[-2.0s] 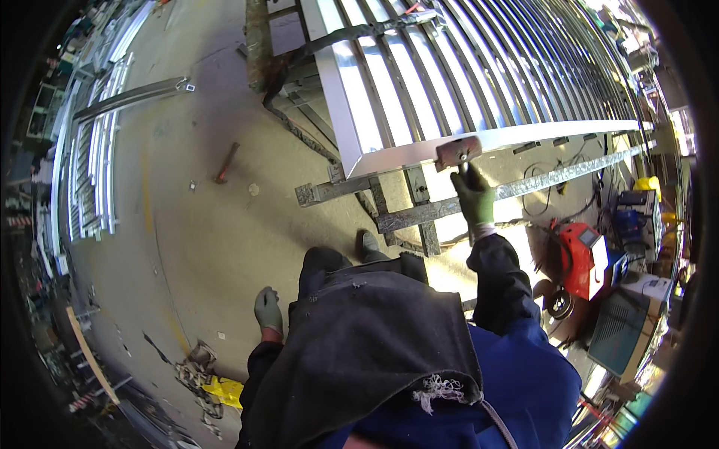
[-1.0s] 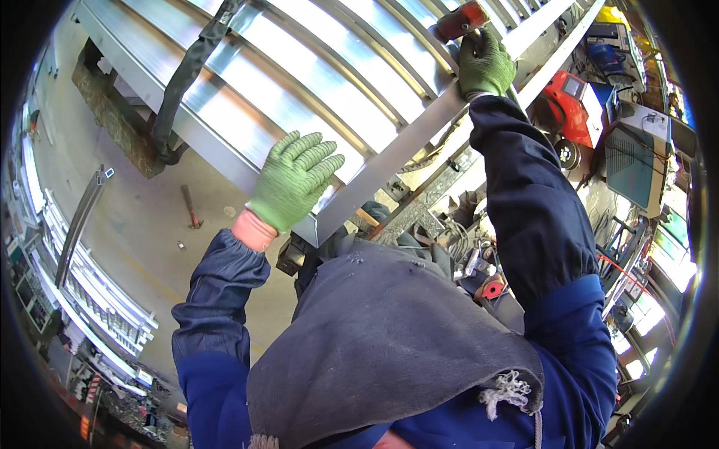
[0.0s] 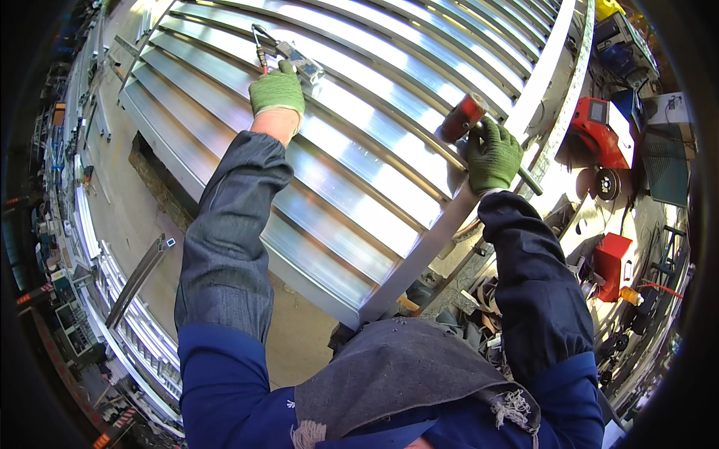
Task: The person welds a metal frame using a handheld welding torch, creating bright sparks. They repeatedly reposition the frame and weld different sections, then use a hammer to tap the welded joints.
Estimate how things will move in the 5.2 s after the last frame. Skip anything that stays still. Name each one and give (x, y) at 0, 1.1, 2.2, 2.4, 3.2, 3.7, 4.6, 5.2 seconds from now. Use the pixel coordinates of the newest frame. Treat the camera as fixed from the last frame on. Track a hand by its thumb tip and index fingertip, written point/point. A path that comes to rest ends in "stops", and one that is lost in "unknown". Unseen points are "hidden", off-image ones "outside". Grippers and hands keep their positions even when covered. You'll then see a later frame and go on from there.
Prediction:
silver handheld welding torch: (294, 62) (111, 388) (307, 296) (311, 292) (313, 287) (313, 287) (310, 292) (307, 297)
small red-headed sledge hammer: (464, 121) (463, 112) (527, 181) (527, 182) (526, 178) stops
left hand: (285, 87)/(278, 63) (128, 415)/(128, 389) (303, 318)/(306, 315) (304, 312)/(309, 310) (305, 306)/(308, 301) (307, 309)/(310, 304) (305, 312)/(309, 308) (302, 318)/(306, 313)
right hand: (476, 133)/(483, 121) (473, 123)/(482, 110) (477, 131)/(485, 113) (479, 131)/(483, 116) (480, 132)/(487, 114) (498, 121)/(499, 105) (494, 116)/(501, 107) (489, 117)/(499, 109)

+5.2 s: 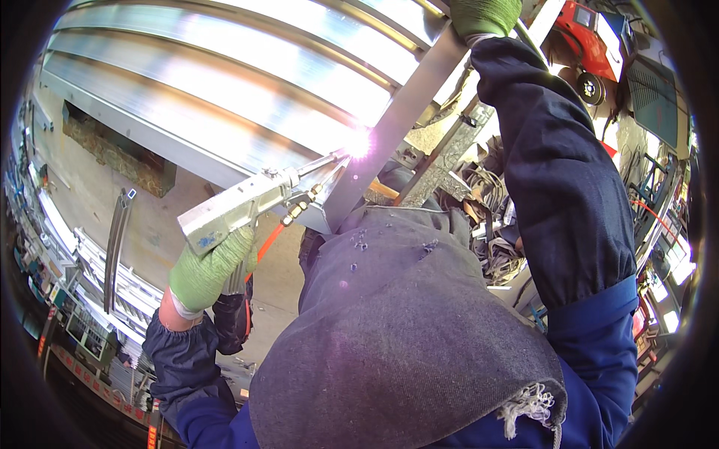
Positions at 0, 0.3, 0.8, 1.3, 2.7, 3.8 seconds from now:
silver handheld welding torch: (245, 202) (245, 206) (245, 210) (243, 215) (240, 170) (229, 213)
small red-headed sledge hammer: (527, 37) (527, 37) (527, 37) (526, 36) (528, 40) (397, 142)
left hand: (245, 233)/(253, 225) (245, 237)/(253, 227) (244, 244)/(252, 232) (244, 245)/(252, 246) (242, 206)/(250, 199) (231, 242)/(248, 237)
right hand: outside outside outside outside outside (415, 156)/(415, 132)

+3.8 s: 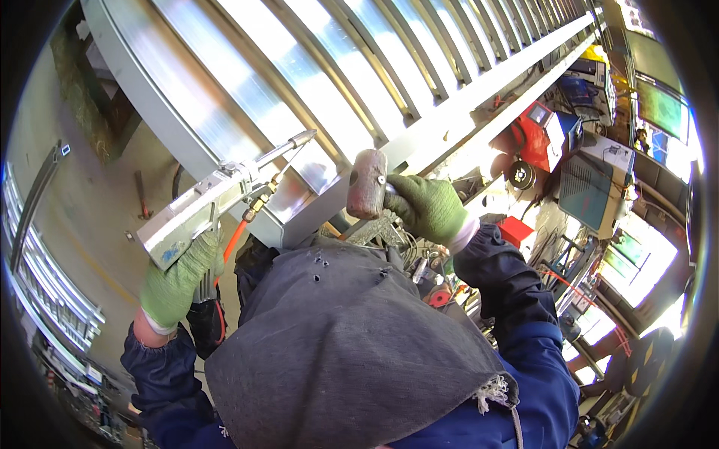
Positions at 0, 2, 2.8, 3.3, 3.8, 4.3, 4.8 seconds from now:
silver handheld welding torch: (206, 203) (285, 144) (283, 142) (281, 145) (278, 147) (272, 154) (266, 162)
small red-headed sledge hammer: (372, 185) (514, 119) (511, 118) stops
left hand: (204, 234)/(213, 236) (284, 175)/(274, 178) (283, 172)/(272, 176) unknown
right hand: (385, 201)/(388, 181) (492, 54)/(502, 51) (497, 63)/(503, 45) stops

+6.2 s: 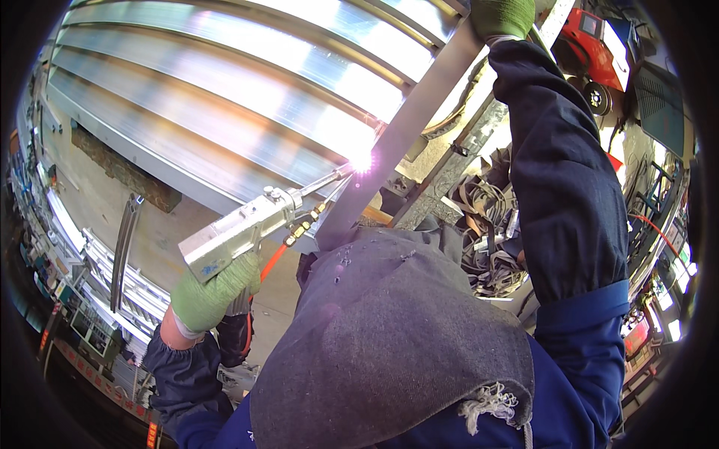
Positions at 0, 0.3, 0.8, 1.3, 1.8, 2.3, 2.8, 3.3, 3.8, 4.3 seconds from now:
silver handheld welding torch: (247, 224) (240, 232) (260, 145) (288, 114) (287, 112) (285, 115) (282, 121) (279, 131) (275, 143) (270, 151)
left hand: (249, 263)/(254, 252) (244, 271)/(247, 256) (265, 182)/(267, 179) (291, 147)/(294, 149) (289, 141)/(291, 149) (285, 143)/(288, 148) (282, 149)/(287, 153) (276, 165)/(281, 166) (274, 178)/(280, 177) (273, 186)/(278, 188)

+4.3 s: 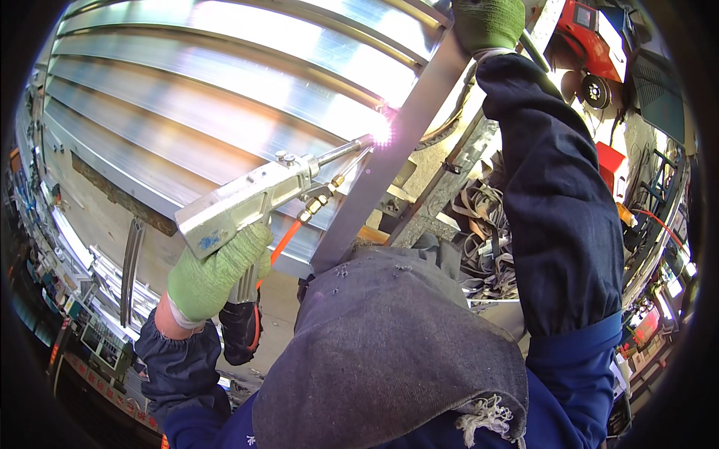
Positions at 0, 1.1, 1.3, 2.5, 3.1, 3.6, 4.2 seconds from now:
silver handheld welding torch: (254, 195) (250, 215) (253, 224) (331, 384) (341, 362) (326, 348) (268, 288)
small red-headed sledge hammer: (532, 51) (532, 51) (530, 48) outside (533, 186) (569, 119) (524, 66)
left hand: (257, 232)/(265, 228) (252, 253)/(261, 245) (251, 265)/(259, 257) (342, 393)/(346, 379) (357, 365)/(360, 357) (345, 346)/(345, 333) (284, 289)/(279, 275)
right hand: outside outside outside (507, 12)/(504, 6) (533, 196)/(530, 192) (573, 133)/(564, 128) (543, 87)/(533, 74)

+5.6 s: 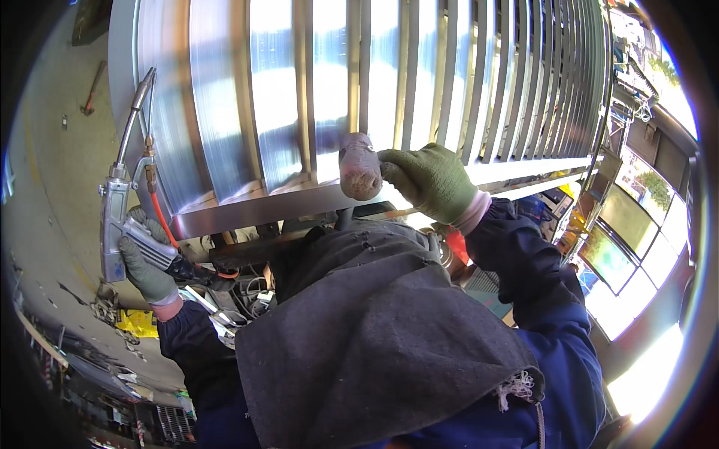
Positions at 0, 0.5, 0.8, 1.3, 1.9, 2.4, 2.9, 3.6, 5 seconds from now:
silver handheld welding torch: (115, 213) (103, 248) hidden (375, 122) (404, 125) (375, 115) (362, 114) (366, 118) (344, 124)
small red-headed sledge hammer: (364, 167) (485, 102) (530, 126) (520, 125) (529, 186) stops
left hand: (123, 238)/(139, 215) (102, 266)/(121, 244) (36, 320)/(37, 284) (389, 178)/(337, 143) (420, 163)/(378, 148) (385, 143)/(340, 146) (363, 136)/(323, 150) (371, 147)/(331, 154) (351, 162)/(306, 165)
right hand: (385, 170)/(380, 160) (491, 119)/(474, 119) (524, 136)/(530, 128) stops

